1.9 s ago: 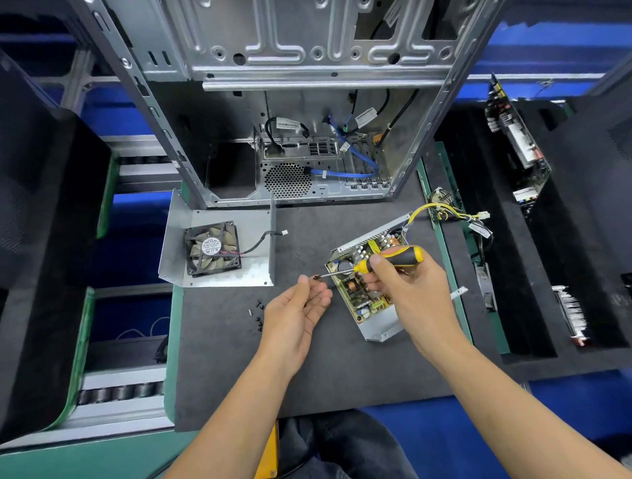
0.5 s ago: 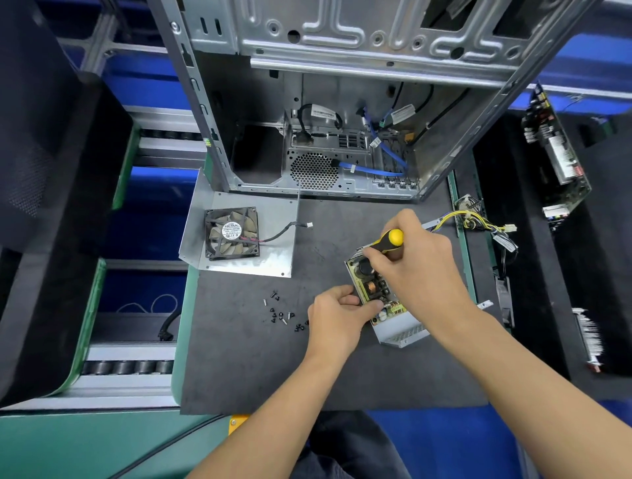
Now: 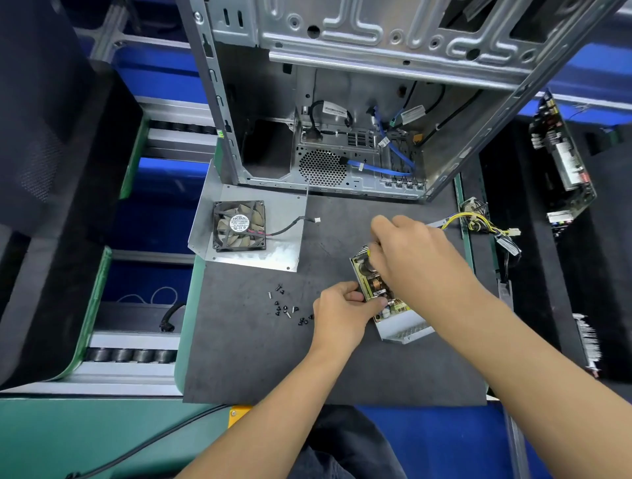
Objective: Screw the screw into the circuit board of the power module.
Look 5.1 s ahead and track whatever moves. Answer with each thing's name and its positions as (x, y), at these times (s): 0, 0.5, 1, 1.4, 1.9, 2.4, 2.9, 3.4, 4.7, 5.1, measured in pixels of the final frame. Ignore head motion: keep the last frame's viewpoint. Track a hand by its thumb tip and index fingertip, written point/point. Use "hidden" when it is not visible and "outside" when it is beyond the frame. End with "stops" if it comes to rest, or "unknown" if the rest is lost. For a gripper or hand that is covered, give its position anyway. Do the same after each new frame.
yellow and black screwdriver: (382, 247) (372, 253) (405, 255) (415, 276) (415, 274) (409, 275) (405, 269) (412, 257) (394, 243) (389, 247)
small screw: hidden hidden hidden hidden hidden (345, 273) (338, 263) (345, 259) hidden hidden
left hand: (384, 301)/(370, 293) (387, 298)/(369, 289) (340, 284)/(344, 281) (351, 280)/(362, 278) (338, 269)/(348, 278) (342, 263)/(350, 273) (331, 256)/(343, 263) (339, 256)/(350, 260) (375, 288)/(361, 276) (375, 288)/(362, 277)
right hand: (373, 235)/(381, 234) (387, 246)/(374, 236) (410, 242)/(416, 247) (433, 258)/(426, 270) (436, 260)/(425, 268) (426, 262)/(419, 270) (407, 269)/(417, 268) (392, 255)/(395, 255) (377, 254)/(380, 247) (375, 257)/(378, 248)

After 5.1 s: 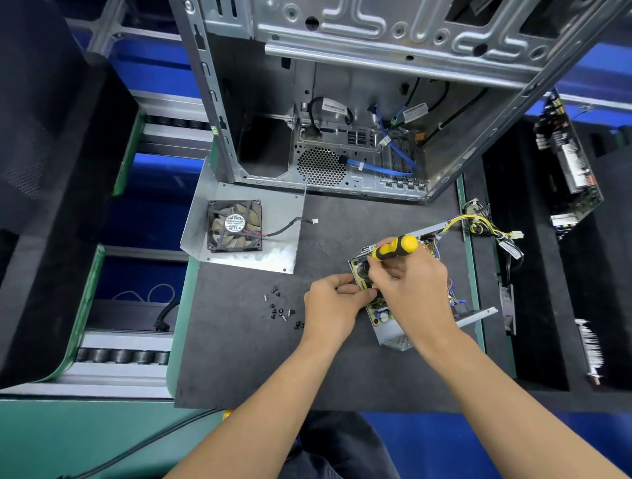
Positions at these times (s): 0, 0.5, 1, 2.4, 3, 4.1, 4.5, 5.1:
yellow and black screwdriver: (388, 250) (391, 249) (391, 248) (387, 243) hidden hidden hidden (364, 253)
left hand: (374, 291)/(360, 279) (374, 291)/(359, 279) (375, 290)/(358, 277) (406, 245)/(397, 234) (378, 251)/(375, 239) (331, 283)/(345, 265) (337, 270)/(344, 277) (338, 278)/(345, 269)
right hand: (374, 261)/(377, 251) (373, 260)/(376, 252) (374, 261)/(376, 253) (377, 258)/(374, 256) (399, 254)/(380, 246) (382, 246)/(376, 239) stops

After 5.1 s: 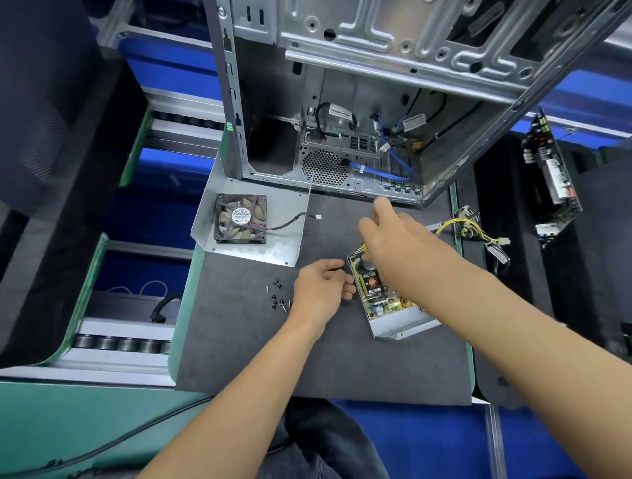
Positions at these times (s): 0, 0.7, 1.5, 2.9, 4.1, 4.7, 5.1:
yellow and black screwdriver: (364, 248) (361, 249) hidden hidden hidden (388, 252) (415, 254)
left hand: (337, 273)/(344, 264) (339, 274)/(343, 273) (352, 275)/(348, 251) (349, 276)/(351, 277) (338, 281)/(343, 277) (343, 277)/(353, 264) (329, 277)/(342, 275)
right hand: (380, 243)/(374, 237) (395, 244)/(376, 236) (370, 236)/(376, 233) (374, 241)/(368, 238) (370, 246)/(376, 245) (392, 241)/(402, 246) (412, 243)/(413, 252)

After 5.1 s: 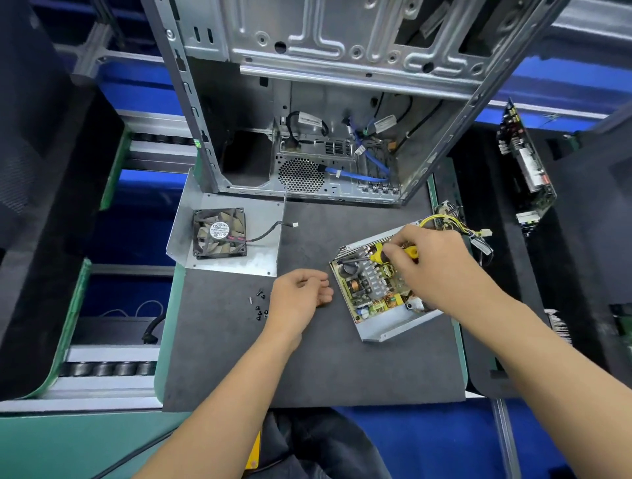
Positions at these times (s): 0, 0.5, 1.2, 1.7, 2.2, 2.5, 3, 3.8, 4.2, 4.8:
yellow and black screwdriver: (391, 254) (391, 270) (373, 257) (372, 256) (372, 256) (372, 256) (372, 255) (419, 250) (403, 262) (397, 264)
small screw: hidden (334, 274) (325, 226) (323, 225) (323, 226) (323, 225) (323, 223) (349, 247) (333, 269) (333, 273)
left hand: (312, 283)/(324, 280) (329, 277)/(334, 274) (338, 241)/(324, 274) (342, 242)/(326, 278) (343, 243)/(325, 277) (342, 243)/(325, 278) (345, 239)/(325, 275) (317, 271)/(322, 271) (325, 274)/(335, 271) (327, 275)/(336, 273)
right hand: (387, 242)/(390, 251) (399, 259)/(397, 271) (366, 279)/(393, 265) (370, 277)/(393, 266) (371, 277)/(392, 267) (371, 277)/(394, 268) (370, 276)/(394, 268) (436, 234)/(434, 247) (429, 238)/(420, 264) (412, 241)/(409, 260)

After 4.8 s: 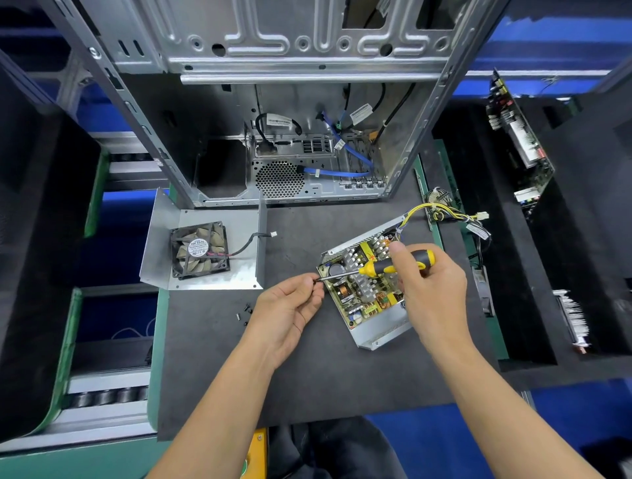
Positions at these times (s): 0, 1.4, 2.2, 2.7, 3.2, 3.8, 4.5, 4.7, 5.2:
yellow and black screwdriver: (381, 267) (358, 243) (344, 252) (333, 254) (331, 256) (330, 259) stops
left hand: (313, 283)/(321, 280) (314, 285)/(320, 282) (321, 287)/(323, 282) (321, 286)/(325, 279) (321, 291)/(327, 281) (314, 298)/(325, 279) (313, 298)/(322, 278) (312, 299)/(325, 281) (311, 281)/(321, 284)
right hand: (395, 241)/(394, 261) (340, 253)/(353, 240) (327, 262)/(340, 250) (318, 256)/(334, 244) (326, 250)/(306, 240) (345, 255)/(335, 244) (359, 256)/(335, 245) (318, 246)/(339, 247) (351, 258)/(334, 247)

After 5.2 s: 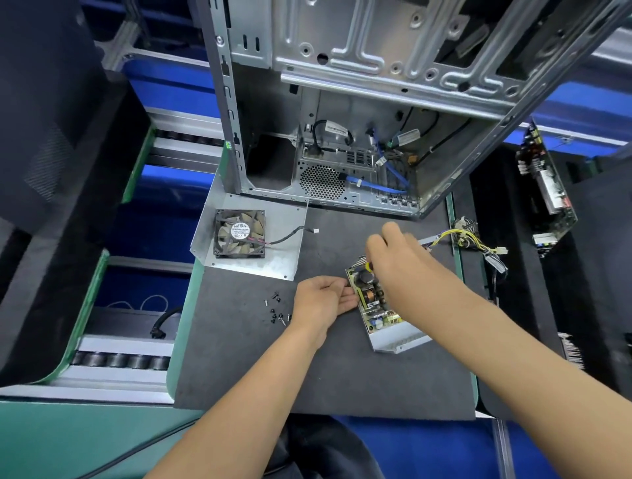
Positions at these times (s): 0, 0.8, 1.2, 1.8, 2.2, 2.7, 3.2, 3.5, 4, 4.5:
yellow and black screwdriver: (368, 265) (377, 261) (375, 262) (387, 256) (430, 271) (428, 281) (428, 280) (429, 276) (449, 275) (551, 282)
small screw: hidden hidden hidden hidden hidden (364, 283) (364, 283) (363, 280) (385, 277) (472, 276)
left hand: (339, 282)/(349, 286) (336, 282)/(340, 280) (335, 286)/(335, 279) (336, 283)/(336, 276) (350, 287)/(353, 280) (361, 289)/(366, 278) (360, 288)/(364, 279) (361, 284)/(365, 276) (385, 285)/(386, 273) (399, 349)/(391, 343)
right hand: (390, 265)/(376, 253) (393, 264)/(390, 252) (367, 263)/(372, 251) (364, 256)/(381, 253) (455, 242)/(444, 267) (458, 258)/(442, 275) (457, 260)/(443, 274) (434, 258)/(440, 273) (423, 269)/(423, 271) (517, 273)/(526, 277)

